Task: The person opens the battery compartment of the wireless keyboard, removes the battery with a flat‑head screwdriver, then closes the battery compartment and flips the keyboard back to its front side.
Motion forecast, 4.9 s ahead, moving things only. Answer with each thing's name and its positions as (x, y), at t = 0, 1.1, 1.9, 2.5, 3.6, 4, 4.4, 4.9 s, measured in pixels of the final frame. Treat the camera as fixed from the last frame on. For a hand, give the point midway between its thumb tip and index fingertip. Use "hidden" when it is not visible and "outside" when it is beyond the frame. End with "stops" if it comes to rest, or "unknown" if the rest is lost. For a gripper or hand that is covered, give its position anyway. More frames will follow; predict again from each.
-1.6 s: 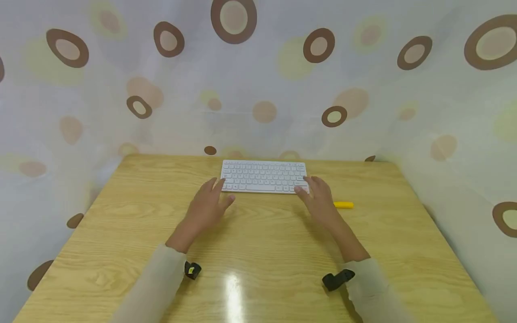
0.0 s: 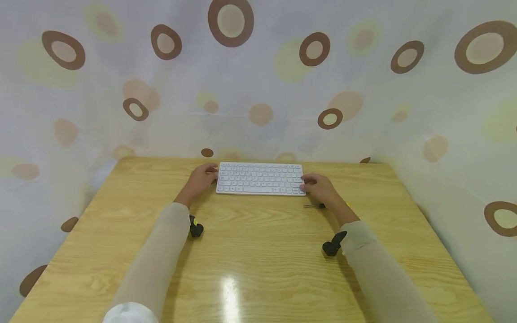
white wireless keyboard: (260, 179) (259, 179) (251, 187) (245, 197) (254, 221) (262, 229) (270, 232) (271, 233)
left hand: (225, 169) (227, 168) (217, 177) (210, 186) (216, 208) (222, 215) (227, 221) (227, 214)
right hand: (305, 181) (305, 183) (297, 189) (293, 198) (307, 225) (316, 231) (323, 233) (325, 234)

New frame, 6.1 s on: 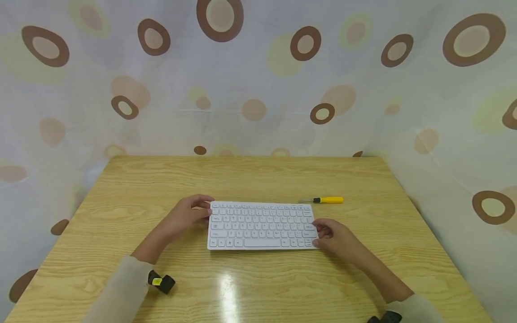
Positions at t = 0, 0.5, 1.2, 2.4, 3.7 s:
white wireless keyboard: (263, 225) (256, 214) (252, 200) (253, 195) (277, 195)
left hand: (220, 204) (218, 182) (231, 154) (254, 142) (270, 152)
right hand: (317, 230) (306, 229) (289, 229) (278, 202) (294, 171)

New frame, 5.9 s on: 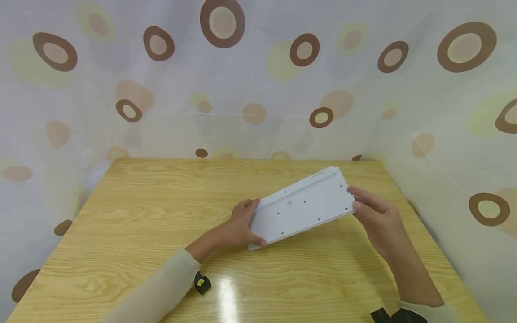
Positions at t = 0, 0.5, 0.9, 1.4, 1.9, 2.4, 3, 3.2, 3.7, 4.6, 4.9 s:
white wireless keyboard: (301, 207) (279, 217) (267, 223) (261, 227) stops
small white battery cover: (318, 175) (302, 190) (293, 201) (290, 208) stops
left hand: (269, 217) (249, 220) (240, 222) (237, 223) (237, 224) (245, 213) (273, 206) (281, 205) (293, 207) stops
right hand: (353, 196) (329, 212) (319, 222) (313, 229) (313, 231) (312, 214) (308, 206) stops

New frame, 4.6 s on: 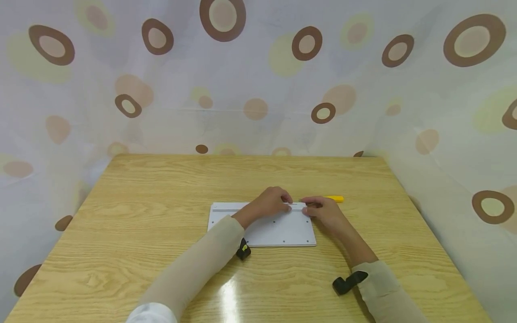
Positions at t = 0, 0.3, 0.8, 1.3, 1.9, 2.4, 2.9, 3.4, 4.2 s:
small white battery cover: (294, 206) (294, 205) (294, 205) (286, 198) (235, 187) (216, 188) (215, 187) (213, 188) hidden
left hand: (296, 204) (296, 205) (296, 204) (288, 197) (239, 186) (221, 186) (220, 184) (218, 186) (249, 189)

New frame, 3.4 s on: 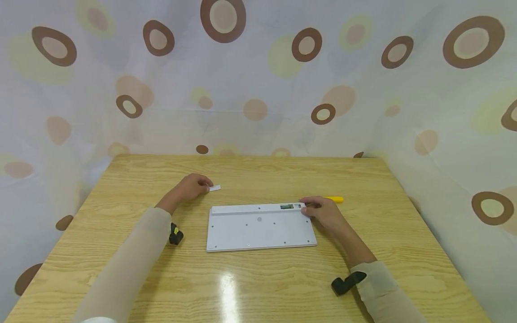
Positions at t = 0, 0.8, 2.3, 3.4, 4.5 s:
left hand: (218, 186) (249, 190) (284, 205) stops
right hand: (306, 203) (306, 204) (306, 204) (338, 192) (337, 200)

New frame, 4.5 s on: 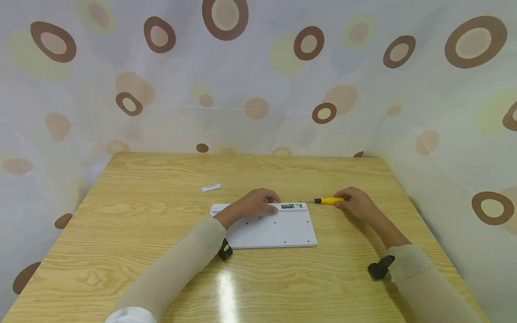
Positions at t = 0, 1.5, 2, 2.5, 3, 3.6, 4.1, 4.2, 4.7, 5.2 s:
yellow-handled screwdriver: (325, 201) (327, 188) (318, 187) (310, 190) (304, 191) (317, 195) (320, 201) stops
right hand: (337, 199) (338, 176) (330, 173) (322, 176) (310, 179) (331, 183) (336, 194) (335, 195) (338, 192) (340, 190)

